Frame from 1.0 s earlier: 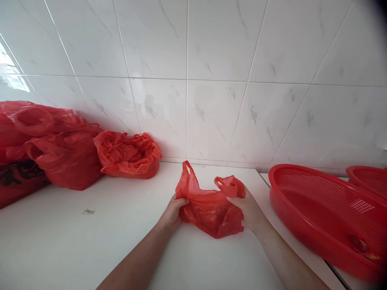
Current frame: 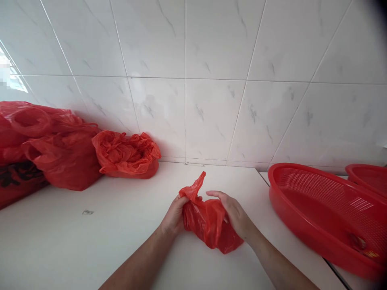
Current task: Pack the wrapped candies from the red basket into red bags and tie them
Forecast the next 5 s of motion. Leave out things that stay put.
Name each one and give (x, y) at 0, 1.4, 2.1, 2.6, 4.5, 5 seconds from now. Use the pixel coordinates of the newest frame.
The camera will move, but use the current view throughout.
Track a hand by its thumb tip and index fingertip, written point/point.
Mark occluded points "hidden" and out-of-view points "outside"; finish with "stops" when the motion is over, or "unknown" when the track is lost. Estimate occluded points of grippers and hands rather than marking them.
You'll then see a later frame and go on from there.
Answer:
red plastic bag with candies: (210, 222) (214, 231) (214, 232) (216, 230) (206, 211) (208, 209)
left hand: (193, 196)/(195, 197) (199, 199)/(204, 191) (208, 208)/(216, 204) (202, 201)/(210, 200) unknown
right hand: (223, 196)/(209, 194) (217, 204)/(209, 209) (218, 206)/(213, 203) (220, 198)/(213, 194) (211, 213)/(208, 217) (212, 209)/(209, 211)

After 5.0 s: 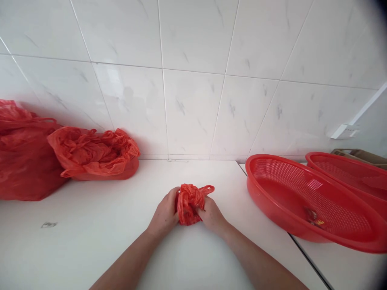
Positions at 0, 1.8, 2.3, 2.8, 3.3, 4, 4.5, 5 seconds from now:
red plastic bag with candies: (190, 204) (198, 210) (196, 212) (198, 211) (201, 210) (195, 219) stops
left hand: (186, 205)/(185, 192) (181, 211)/(187, 217) (183, 209)/(180, 213) (187, 209)/(178, 216) (192, 210)/(181, 220) (180, 195)/(179, 196) (193, 212)/(180, 179) (188, 204)/(187, 194)
right hand: (194, 204)/(191, 206) (210, 184)/(212, 185) (205, 194)/(202, 187) (208, 185)/(207, 187) (212, 183)/(211, 185) (194, 206)/(188, 211) (195, 208)/(201, 214) (193, 208)/(191, 193)

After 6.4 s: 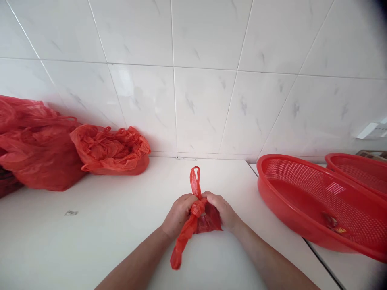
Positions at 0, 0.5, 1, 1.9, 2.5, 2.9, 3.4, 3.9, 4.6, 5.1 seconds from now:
red plastic bag with candies: (203, 216) (201, 220) (201, 215) (202, 222) (204, 222) (204, 222) (202, 227) (199, 223) (201, 223) (201, 220)
left hand: (201, 212)/(195, 215) (194, 200)/(199, 205) (190, 193)/(195, 197) (198, 204)/(202, 202) (195, 199)/(198, 204) (197, 200)/(203, 194) (199, 203)/(205, 204) (192, 199)/(196, 201) (195, 201)/(199, 203) (193, 202)/(198, 205)
right hand: (207, 198)/(201, 205) (206, 197)/(202, 198) (213, 186)/(211, 192) (202, 203)/(192, 199) (204, 199)/(203, 199) (207, 199)/(202, 195) (204, 200)/(202, 202) (201, 202)/(196, 196) (203, 198)/(196, 195) (201, 197)/(201, 198)

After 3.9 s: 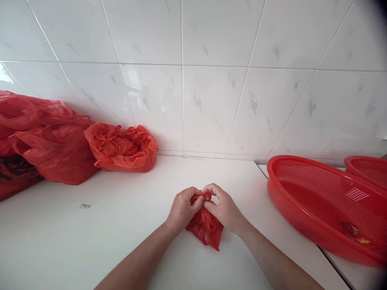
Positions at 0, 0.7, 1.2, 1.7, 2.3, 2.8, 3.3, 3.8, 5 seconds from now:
red plastic bag with candies: (206, 222) (208, 222) (208, 219) (208, 220) (207, 219) (203, 207) (205, 208) (207, 211) (204, 202)
left hand: (199, 198)/(202, 200) (202, 200)/(206, 202) (200, 201)/(204, 204) (200, 200)/(205, 201) (198, 199)/(201, 199) (194, 195)/(195, 197) (194, 198)/(201, 197) (197, 200)/(203, 199) (194, 193)/(197, 194)
right hand: (208, 202)/(203, 195) (210, 198)/(203, 194) (207, 196)/(207, 197) (209, 196)/(208, 194) (209, 197)/(204, 192) (208, 200)/(205, 192) (209, 189)/(204, 184) (208, 193)/(209, 197) (205, 182)/(207, 187)

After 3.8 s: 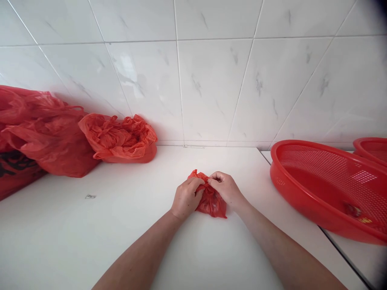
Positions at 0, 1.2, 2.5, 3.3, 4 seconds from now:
red plastic bag with candies: (210, 198) (207, 190) (210, 189) (215, 187) (210, 183)
left hand: (199, 188)/(205, 187) (196, 182)/(199, 182) (207, 189)/(206, 191) (210, 190)/(207, 174) (204, 182)/(204, 176)
right hand: (210, 181)/(211, 185) (207, 170)/(209, 175) (213, 167)/(213, 172) (223, 165)/(223, 174) (269, 173)/(274, 159)

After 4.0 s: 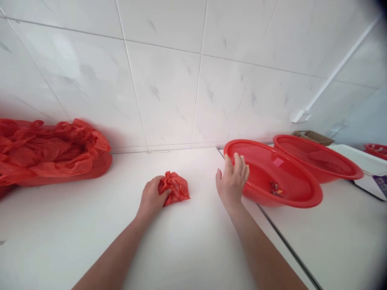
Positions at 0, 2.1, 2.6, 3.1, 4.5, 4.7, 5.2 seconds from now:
empty red plastic bag: hidden hidden hidden hidden (26, 121) (122, 170) (150, 205)
crumpled red plastic bag: hidden hidden hidden hidden hidden (57, 152) (95, 177)
right hand: (221, 170)/(224, 158) (191, 193)/(188, 190) (190, 194)/(188, 190) (191, 194)/(189, 190) (191, 191)/(189, 188) (190, 190)/(189, 182) (173, 212)/(177, 186)

